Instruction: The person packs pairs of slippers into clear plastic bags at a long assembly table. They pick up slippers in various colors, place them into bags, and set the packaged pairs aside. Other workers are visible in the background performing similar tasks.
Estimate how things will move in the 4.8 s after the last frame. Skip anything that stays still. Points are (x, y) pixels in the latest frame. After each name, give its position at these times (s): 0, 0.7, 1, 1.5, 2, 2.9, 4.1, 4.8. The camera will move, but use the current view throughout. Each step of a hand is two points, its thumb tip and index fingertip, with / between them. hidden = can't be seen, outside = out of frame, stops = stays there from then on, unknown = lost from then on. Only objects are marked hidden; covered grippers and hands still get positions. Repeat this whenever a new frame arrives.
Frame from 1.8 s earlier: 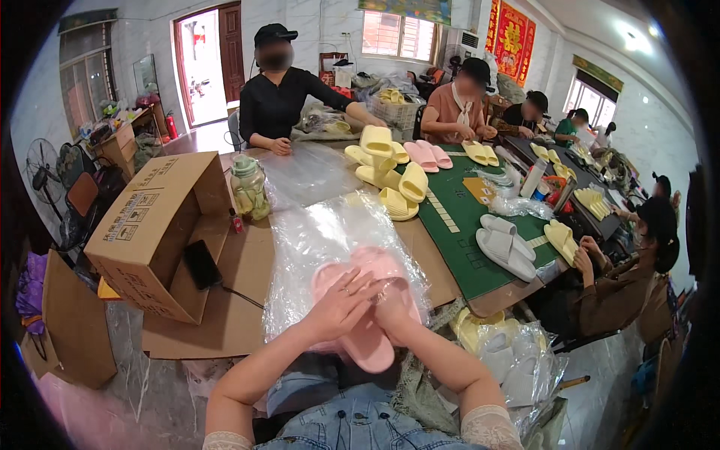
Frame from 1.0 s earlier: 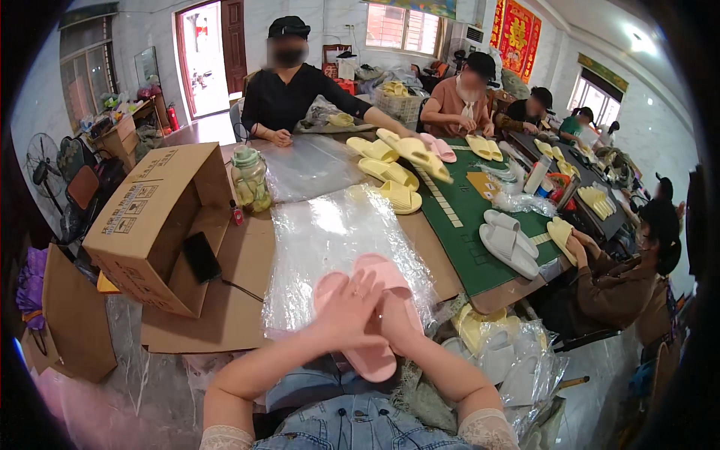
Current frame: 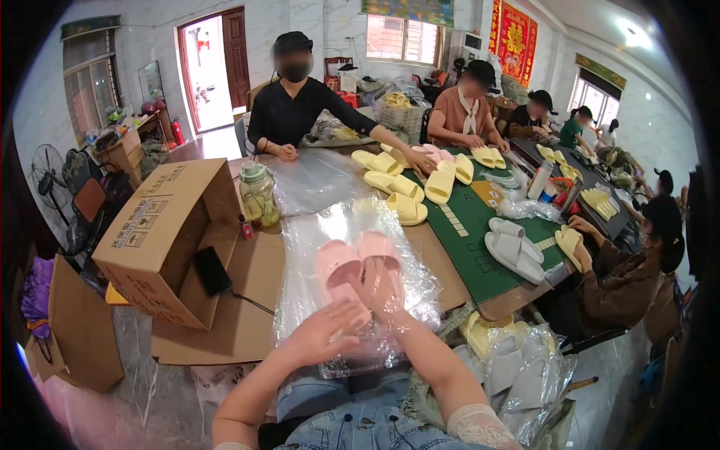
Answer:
left hand: (355, 338)/(361, 307) (336, 287)/(323, 262) (333, 288)/(320, 266) stops
right hand: (353, 277)/(365, 264) (358, 275)/(376, 271) (363, 285)/(379, 284) stops

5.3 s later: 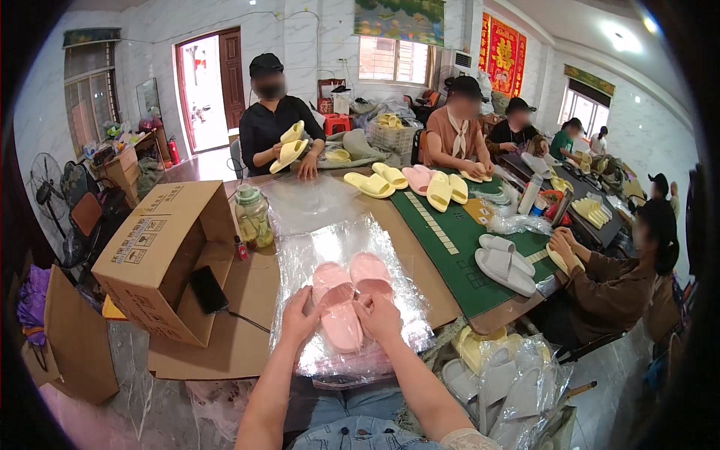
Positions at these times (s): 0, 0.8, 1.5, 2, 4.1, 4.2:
pair of pink slippers: (352, 296) (352, 296) (352, 295) (352, 296) (573, 329) (572, 331)
clear plastic bag: (351, 301) (351, 301) (351, 301) (351, 303) (578, 332) (577, 334)
left hand: (323, 308)/(308, 287) (322, 308)/(308, 288) (323, 307)/(309, 288) (321, 308)/(308, 288) (305, 300)/(306, 293) (305, 301)/(306, 293)
right hand: (356, 303)/(369, 306) (355, 304)/(369, 305) (355, 304)/(369, 305) (356, 305)/(366, 304) (571, 314)/(571, 322) (571, 318)/(572, 325)

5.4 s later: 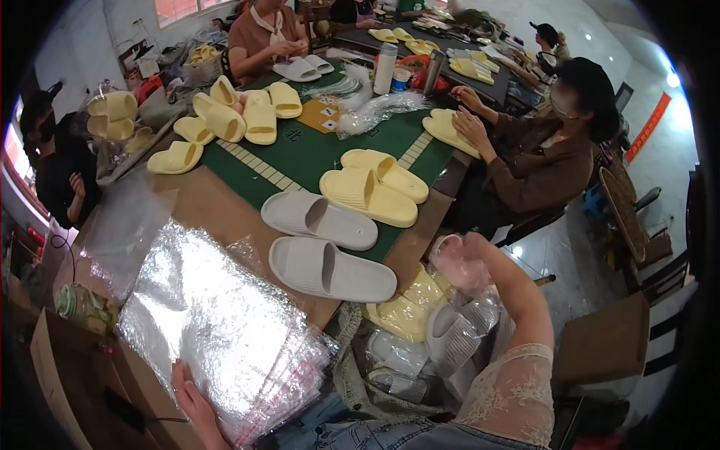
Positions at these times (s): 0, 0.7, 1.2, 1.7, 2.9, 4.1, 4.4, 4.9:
pair of grey slippers: (326, 245) (326, 245) (326, 245) (326, 245) (326, 246) (313, 382) (318, 375) (253, 360)
clear plastic bag: (219, 326) (219, 326) (219, 326) (219, 326) (219, 326) (211, 329) (204, 329) (206, 339)
left hand: (186, 380)/(182, 364) (187, 380)/(182, 364) (189, 380)/(184, 366) (189, 384)/(182, 369) (201, 379)/(191, 366) (244, 375)/(236, 356) (223, 366)/(218, 347) (261, 392)/(255, 367)
right hand: (459, 257)/(463, 250) (438, 255)/(444, 257) (464, 240)/(467, 245) (449, 232)/(449, 227) (373, 242)/(370, 226) (330, 372)/(311, 354) (328, 369)/(317, 359) (259, 364)/(271, 354)

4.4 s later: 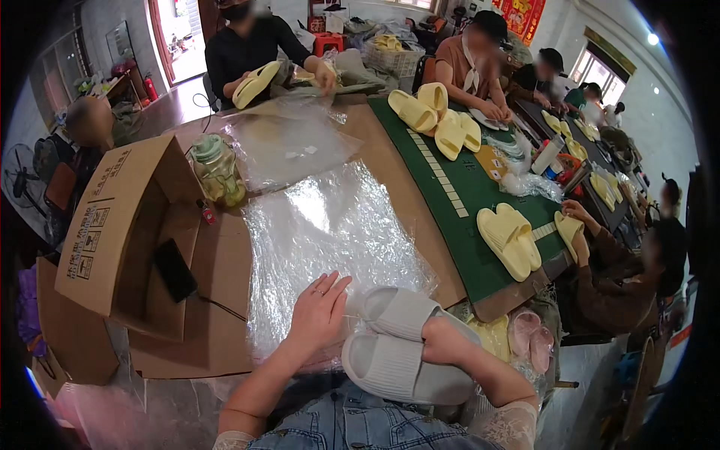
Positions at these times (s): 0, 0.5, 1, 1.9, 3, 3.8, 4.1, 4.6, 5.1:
pair of grey slippers: (407, 346) (361, 306) (338, 263) (336, 266) (334, 269) (342, 269) (344, 269) (336, 269) (338, 280)
clear plastic bag: (332, 259) (340, 266) (338, 274) (336, 274) (334, 276) (338, 269) (338, 266) (332, 266) (341, 281)
left hand: (342, 295)/(347, 278) (372, 332)/(387, 308) (348, 358)/(361, 332) (302, 291)/(294, 255) (303, 292)/(292, 257) (320, 302)/(305, 265) (321, 310)/(305, 273) (303, 318)/(290, 284) (294, 298)/(281, 271)
right hand: (413, 347)/(408, 336) (364, 312)/(376, 311) (334, 273)/(347, 257) (324, 290)/(345, 271) (334, 290)/(348, 273) (348, 305)/(362, 286) (354, 319)/(367, 299) (337, 313)/(348, 296) (390, 379)/(394, 367)

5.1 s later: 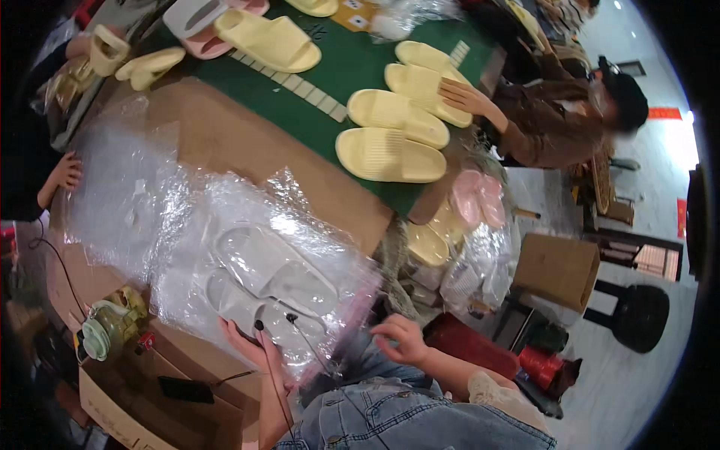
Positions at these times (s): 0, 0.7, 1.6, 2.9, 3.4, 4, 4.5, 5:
pair of grey slippers: (270, 287) (242, 279) (266, 291) stops
clear plastic bag: (272, 281) (251, 278) (273, 289) stops
green woven sack: (450, 247) (450, 247) (450, 247) (450, 247) (450, 247) (442, 226) (467, 242) (469, 254)
red cushion: (470, 346) (466, 371) (453, 427) hidden hidden hidden hidden hidden
bagged grey slippers: (475, 268) (475, 268) (475, 268) (463, 244) (465, 245) (472, 255) stops
left hand: (258, 329)/(228, 319) (221, 317)/(195, 304) (368, 343)/(377, 329) (414, 278)/(396, 272) (418, 287)/(380, 278) (388, 297)/(390, 289) (407, 335)/(407, 332) (399, 353)/(392, 352)
right hand: (376, 339)/(373, 331) (486, 354)/(491, 348) (457, 407)/(459, 409) (443, 256)/(453, 228) (496, 241)/(497, 236) (485, 207)/(483, 191) (519, 211)/(517, 205) (521, 241)/(517, 232)

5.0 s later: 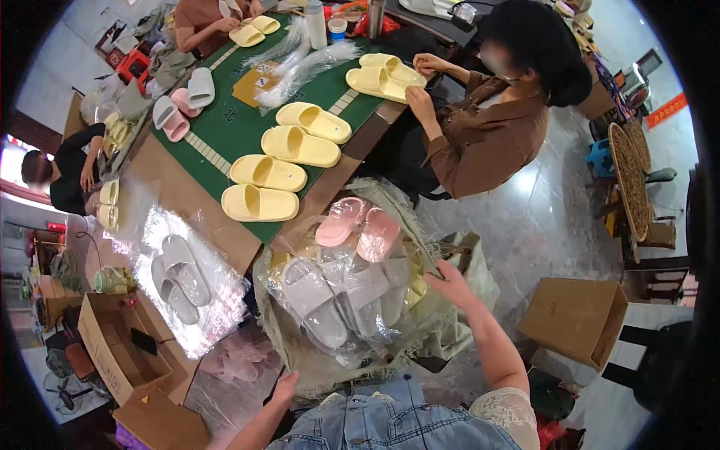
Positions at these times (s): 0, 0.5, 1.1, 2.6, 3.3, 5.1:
green woven sack: (347, 287) (348, 285) (352, 289) (348, 289) (331, 316) (335, 283)
black stool with wooden legs: (433, 351) (433, 351) (433, 351) (433, 351) (433, 351) (449, 355)
left hand: (296, 372)/(298, 372) (310, 380)/(311, 375) (299, 374)/(303, 365) (294, 374)/(289, 369) (273, 392)/(272, 378) (269, 270)/(273, 264)
right hand: (424, 279)/(429, 269) (430, 316)/(455, 301) (414, 364)/(408, 368) (428, 251)/(425, 248) (398, 232)/(391, 225) (444, 400)/(444, 406)

